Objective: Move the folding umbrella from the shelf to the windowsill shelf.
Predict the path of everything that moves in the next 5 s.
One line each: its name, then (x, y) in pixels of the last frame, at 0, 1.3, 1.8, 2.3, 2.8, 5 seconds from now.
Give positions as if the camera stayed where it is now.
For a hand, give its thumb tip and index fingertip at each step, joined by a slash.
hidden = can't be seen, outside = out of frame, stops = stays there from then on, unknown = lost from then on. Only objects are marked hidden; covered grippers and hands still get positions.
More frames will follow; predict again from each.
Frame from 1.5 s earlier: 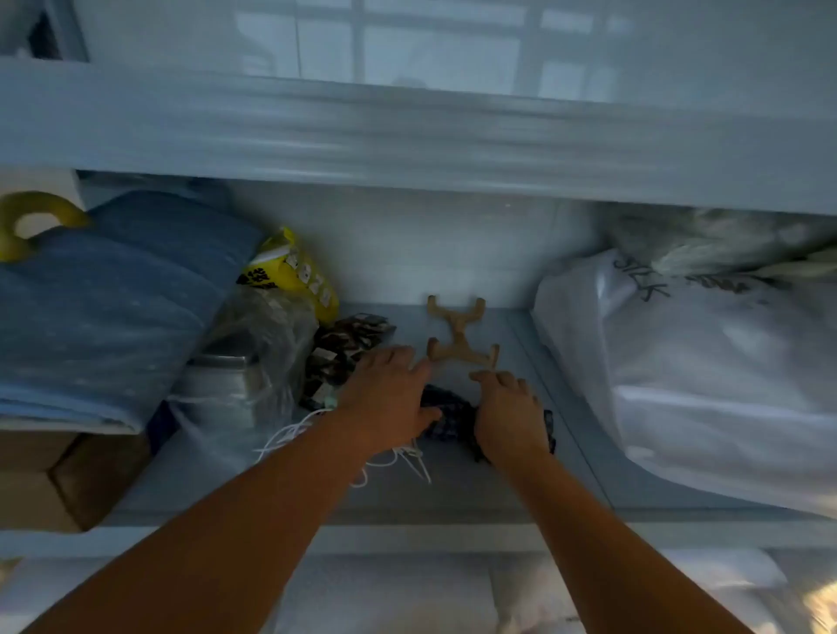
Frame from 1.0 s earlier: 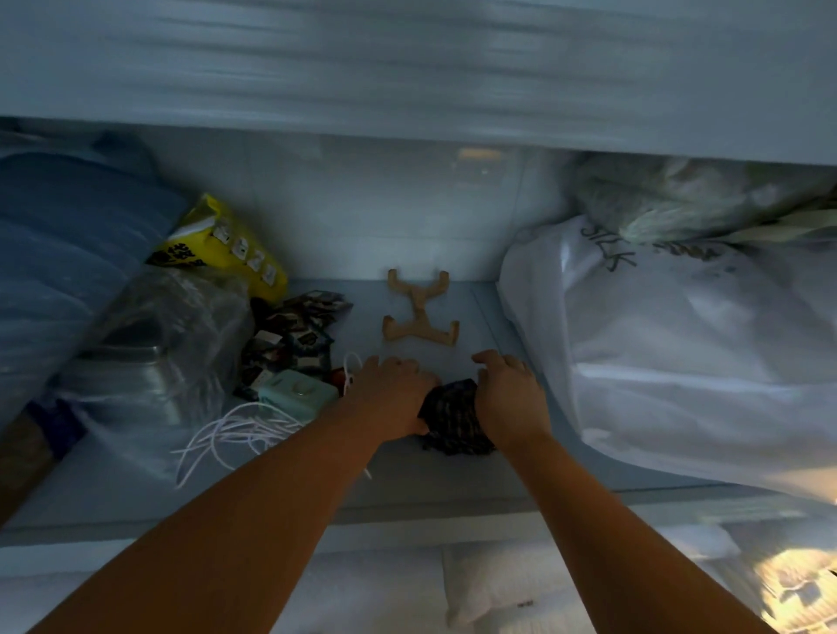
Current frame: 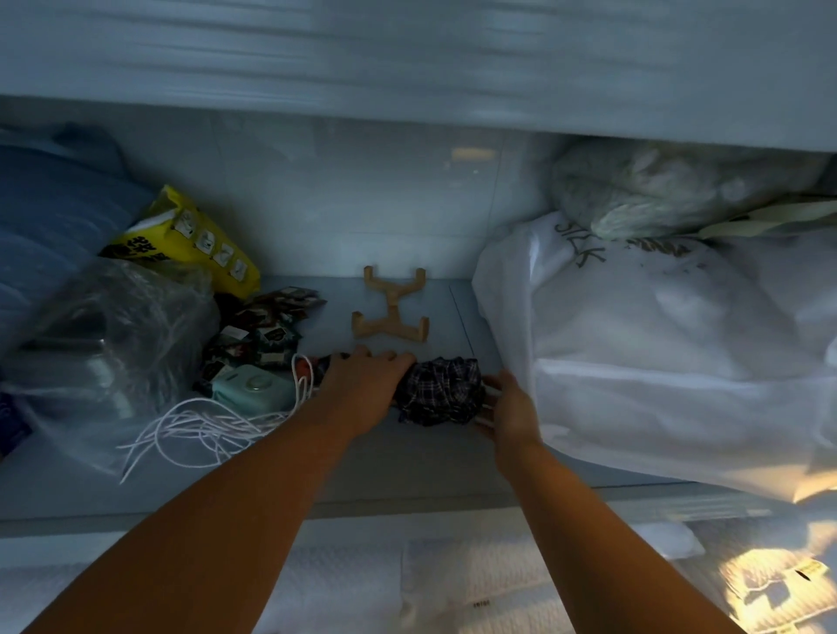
dark plaid folding umbrella: (407, 387) (635, 534) hidden hidden hidden hidden
left hand: (392, 380)/(411, 356) (607, 509)/(673, 505) unknown
right hand: (503, 371)/(477, 379) outside/(755, 615) unknown

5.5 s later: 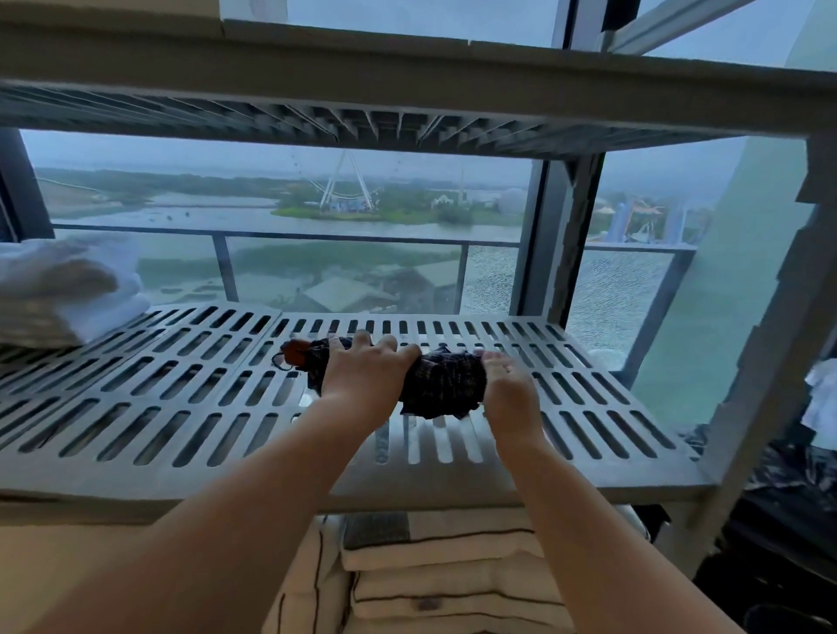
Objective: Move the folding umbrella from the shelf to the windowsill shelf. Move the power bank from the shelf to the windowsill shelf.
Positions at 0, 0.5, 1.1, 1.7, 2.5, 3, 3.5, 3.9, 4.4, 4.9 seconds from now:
dark plaid folding umbrella: (407, 375) (426, 387) (408, 399) (419, 425) hidden hidden hidden hidden hidden hidden
left hand: (380, 377)/(409, 347) (400, 386)/(419, 359) (384, 411)/(368, 371) outside unknown
right hand: (491, 357)/(474, 354) (453, 383)/(457, 357) (419, 383)/(422, 352) (114, 621)/(115, 595) unknown

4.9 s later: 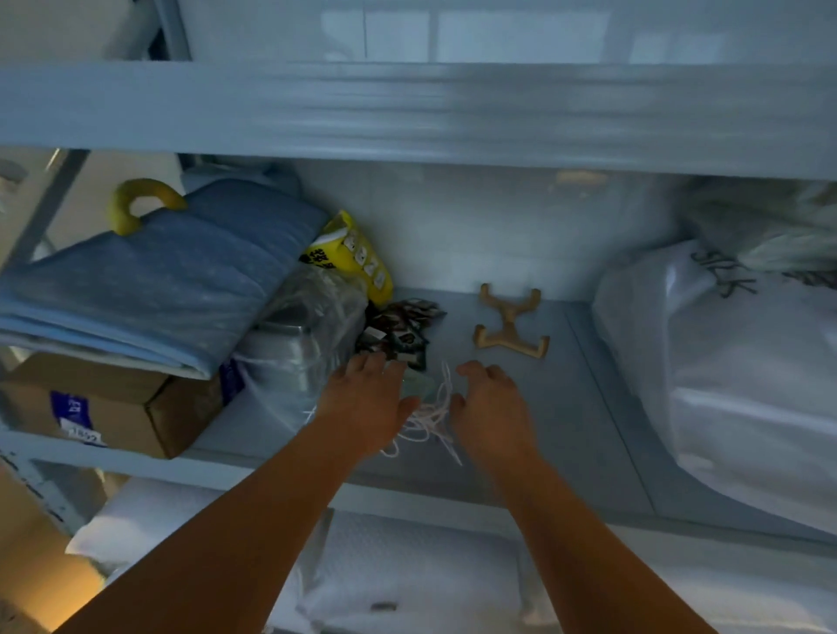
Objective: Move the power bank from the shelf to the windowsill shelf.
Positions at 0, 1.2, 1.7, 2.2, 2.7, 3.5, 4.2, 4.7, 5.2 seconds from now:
mint green power bank: (415, 384) (410, 381) (424, 339) (459, 342) (497, 364) (691, 500) hidden hidden hidden
left hand: (417, 392)/(401, 355) (397, 393)/(410, 378) (410, 359)/(421, 329) (451, 366)/(456, 322) (488, 381)/(511, 334) (679, 544)/(713, 466) unknown
right hand: (458, 394)/(462, 372) (462, 344)/(462, 337) (469, 330)/(463, 328) (503, 352)/(488, 343) (531, 370)/(521, 359) (747, 524)/(734, 504) unknown

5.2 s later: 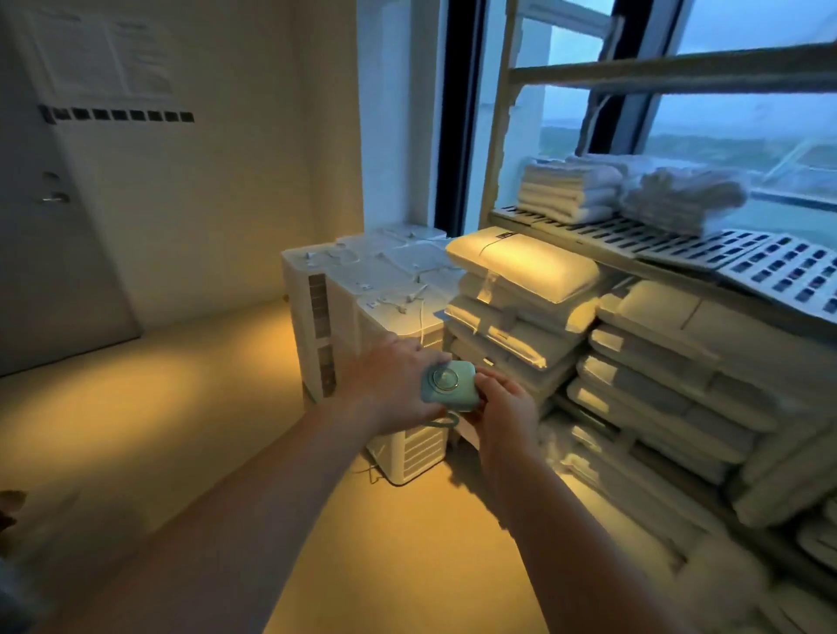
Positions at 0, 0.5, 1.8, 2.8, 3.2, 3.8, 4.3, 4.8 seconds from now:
mint green power bank: (449, 384) (733, 404) outside outside outside outside outside outside
left hand: (450, 404)/(450, 347) (701, 425)/(706, 361) outside outside outside outside outside outside
right hand: (477, 381)/(472, 376) (735, 408)/(725, 400) outside outside outside outside outside outside

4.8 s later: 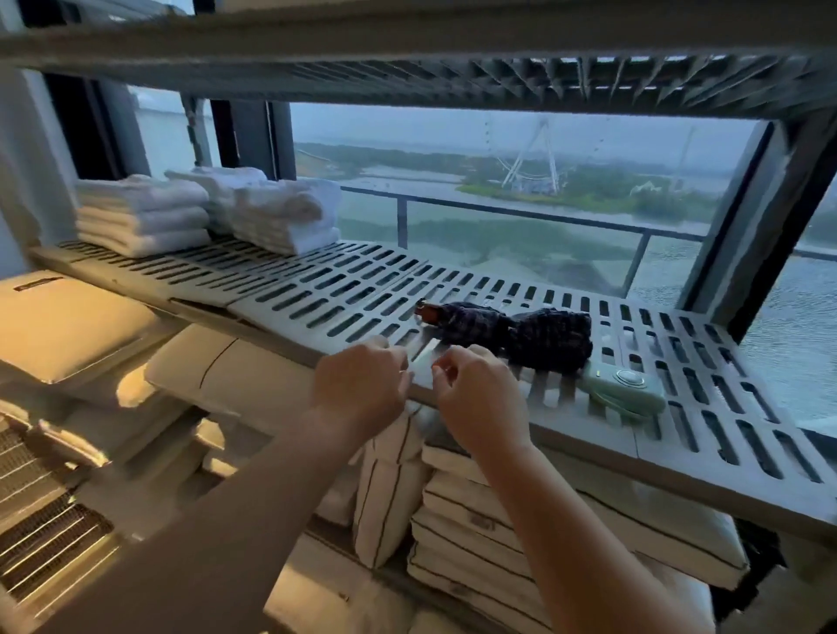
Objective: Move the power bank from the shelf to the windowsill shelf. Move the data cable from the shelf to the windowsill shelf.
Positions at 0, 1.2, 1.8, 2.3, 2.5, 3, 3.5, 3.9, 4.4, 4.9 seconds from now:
left hand: (413, 364)/(405, 365) outside unknown
right hand: (437, 362)/(437, 367) outside unknown

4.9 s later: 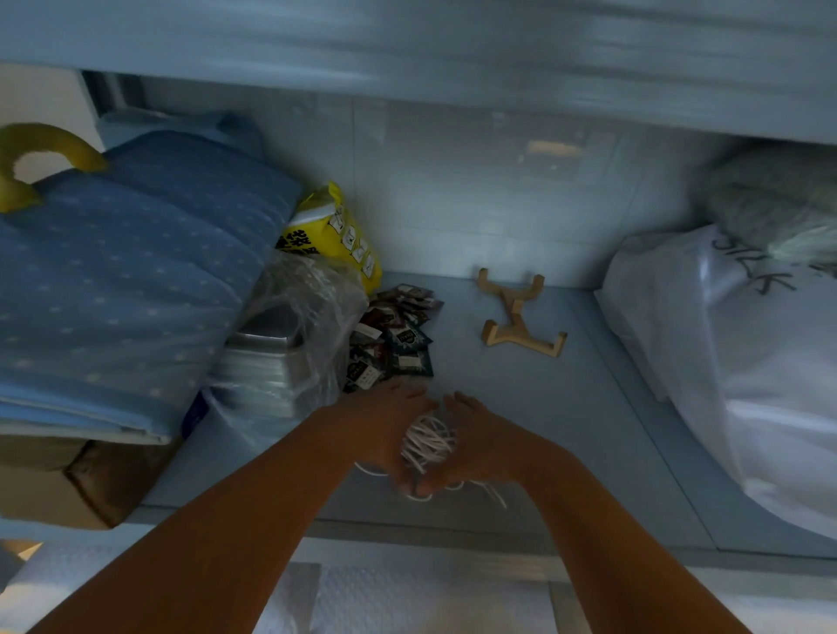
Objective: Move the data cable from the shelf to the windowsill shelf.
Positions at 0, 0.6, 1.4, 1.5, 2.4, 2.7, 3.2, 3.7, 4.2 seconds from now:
white data cable: (426, 444) (424, 443) (431, 459) (436, 462) (482, 527) (544, 544) outside outside hidden
left hand: (420, 498)/(440, 401) (413, 476)/(416, 412) (410, 476)/(423, 425) (416, 478)/(427, 428) (464, 539)/(476, 496) (519, 557)/(542, 507) outside outside unknown
right hand: (418, 489)/(443, 388) (431, 466)/(430, 445) (458, 453)/(452, 446) (464, 457)/(457, 448) (521, 515)/(506, 500) (591, 533)/(570, 514) outside unknown

